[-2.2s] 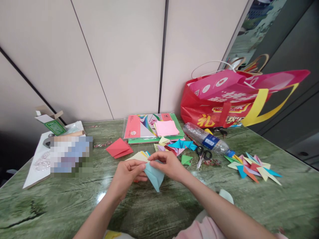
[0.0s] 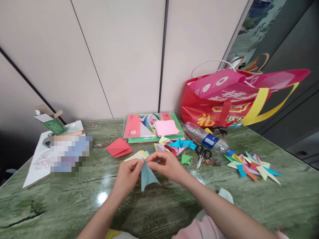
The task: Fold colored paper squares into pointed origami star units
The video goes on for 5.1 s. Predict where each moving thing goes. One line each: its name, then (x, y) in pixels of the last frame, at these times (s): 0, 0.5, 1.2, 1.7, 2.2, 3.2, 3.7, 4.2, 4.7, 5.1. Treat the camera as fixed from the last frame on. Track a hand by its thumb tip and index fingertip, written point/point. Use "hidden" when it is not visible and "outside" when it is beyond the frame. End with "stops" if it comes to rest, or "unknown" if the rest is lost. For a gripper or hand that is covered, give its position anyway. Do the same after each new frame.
left hand: (148, 160)/(147, 172) (147, 160)/(145, 175) (148, 162)/(141, 176) (148, 164)/(142, 178) (151, 163)/(148, 178) (151, 165)/(150, 169) (150, 163)/(149, 168) (151, 166)/(149, 167) stops
right hand: (148, 164)/(146, 163) (148, 167)/(144, 160) (149, 164)/(146, 159) (148, 169)/(147, 164) (150, 166)/(150, 161) (150, 163)/(152, 159) (153, 170)/(149, 162) (150, 170)/(148, 161) (150, 168)/(147, 163) (151, 174)/(146, 164)

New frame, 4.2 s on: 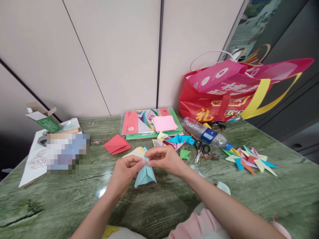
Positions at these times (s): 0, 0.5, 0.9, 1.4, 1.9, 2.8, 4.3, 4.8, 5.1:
light blue folded paper: (145, 174) (146, 175) (147, 175) (146, 175) (148, 174) (149, 176) (148, 172) (148, 173) (136, 163)
left hand: (148, 162)/(146, 164) (150, 163)/(145, 163) (150, 164)/(146, 163) (151, 166)/(146, 165) (152, 168)/(148, 169) (153, 170)/(149, 170) (149, 160)/(146, 168) (146, 159)/(144, 168) (129, 149)/(129, 157)
right hand: (147, 166)/(145, 158) (147, 165)/(144, 160) (148, 170)/(143, 161) (147, 172)/(145, 160) (146, 162)/(146, 159) (145, 157)/(148, 161) (146, 159)/(148, 164) (148, 161)/(149, 165) (150, 161)/(151, 163)

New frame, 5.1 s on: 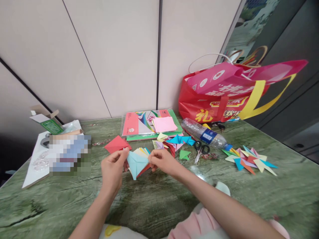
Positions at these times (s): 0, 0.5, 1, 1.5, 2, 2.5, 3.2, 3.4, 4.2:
light blue folded paper: (137, 164) (128, 157) (145, 160) (146, 169) (143, 167) (144, 167) (146, 171) (147, 169) (147, 167)
left hand: (129, 150)/(129, 158) (119, 147)/(121, 154) (139, 153)/(139, 159) (144, 158)/(146, 156) (143, 158)/(143, 154) (142, 160)/(144, 156) (145, 159)/(144, 156) (145, 160)/(141, 156) (145, 160)/(143, 161)
right hand: (150, 161)/(151, 164) (150, 157)/(151, 160) (149, 162)/(147, 153) (147, 153)/(145, 155) (146, 161)/(147, 157) (147, 160)/(147, 160) (145, 163)/(148, 158) stops

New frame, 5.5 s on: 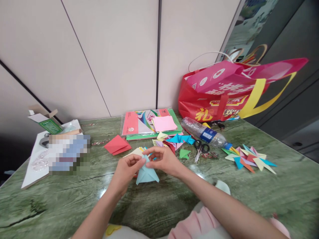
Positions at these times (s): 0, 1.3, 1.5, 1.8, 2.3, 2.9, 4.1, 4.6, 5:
light blue folded paper: (147, 171) (143, 165) (144, 164) (146, 162) (146, 158) (148, 159) (152, 157) (144, 153) (145, 153)
left hand: (148, 159)/(146, 161) (149, 166)/(147, 159) (151, 169)/(149, 160) (149, 162)/(151, 159) (154, 167)/(151, 161) (155, 169)/(153, 164) (157, 171)/(162, 162) (150, 159)/(153, 162) (148, 158)/(148, 159)
right hand: (145, 167)/(143, 156) (147, 169)/(149, 160) (148, 169)/(150, 158) (149, 166)/(151, 159) (148, 164)/(149, 159) (147, 162)/(150, 158) (149, 155)/(152, 156) (146, 159)/(147, 157) (146, 158)/(149, 158)

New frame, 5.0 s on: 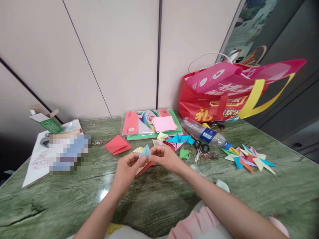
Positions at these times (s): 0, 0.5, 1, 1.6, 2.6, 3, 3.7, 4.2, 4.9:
light blue folded paper: (146, 153) (143, 157) (145, 155) (150, 157) (143, 161) (145, 161) (148, 162) (146, 163) (147, 167)
left hand: (148, 158)/(148, 159) (147, 158)/(146, 167) (149, 159)/(147, 164) (152, 165)/(150, 155) (145, 157)/(142, 150) (145, 159)/(142, 151) (143, 155)/(141, 155) (144, 156)/(142, 156) (146, 160)/(143, 157)
right hand: (146, 158)/(149, 157) (147, 159)/(146, 153) (145, 162)/(145, 157) (148, 151)/(147, 152) (151, 161)/(143, 152) (151, 155)/(146, 153) (153, 143)/(147, 154) (147, 155)/(144, 153) (147, 158)/(144, 155)

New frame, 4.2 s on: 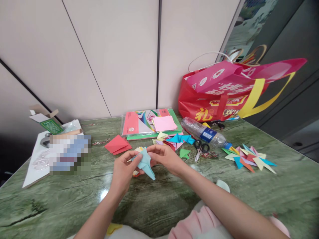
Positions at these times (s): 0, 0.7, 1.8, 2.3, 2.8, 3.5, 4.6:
left hand: (144, 155)/(142, 156) (147, 160)/(143, 157) (142, 158)/(141, 158) (138, 161)/(144, 164) (139, 162)/(144, 166) (143, 159)/(145, 157) (143, 155)/(141, 151)
right hand: (147, 154)/(144, 153) (147, 158)/(145, 155) (148, 157)/(147, 157) (148, 161)/(146, 160) (148, 164)/(146, 162) (150, 159)/(148, 158) (147, 161)/(147, 159)

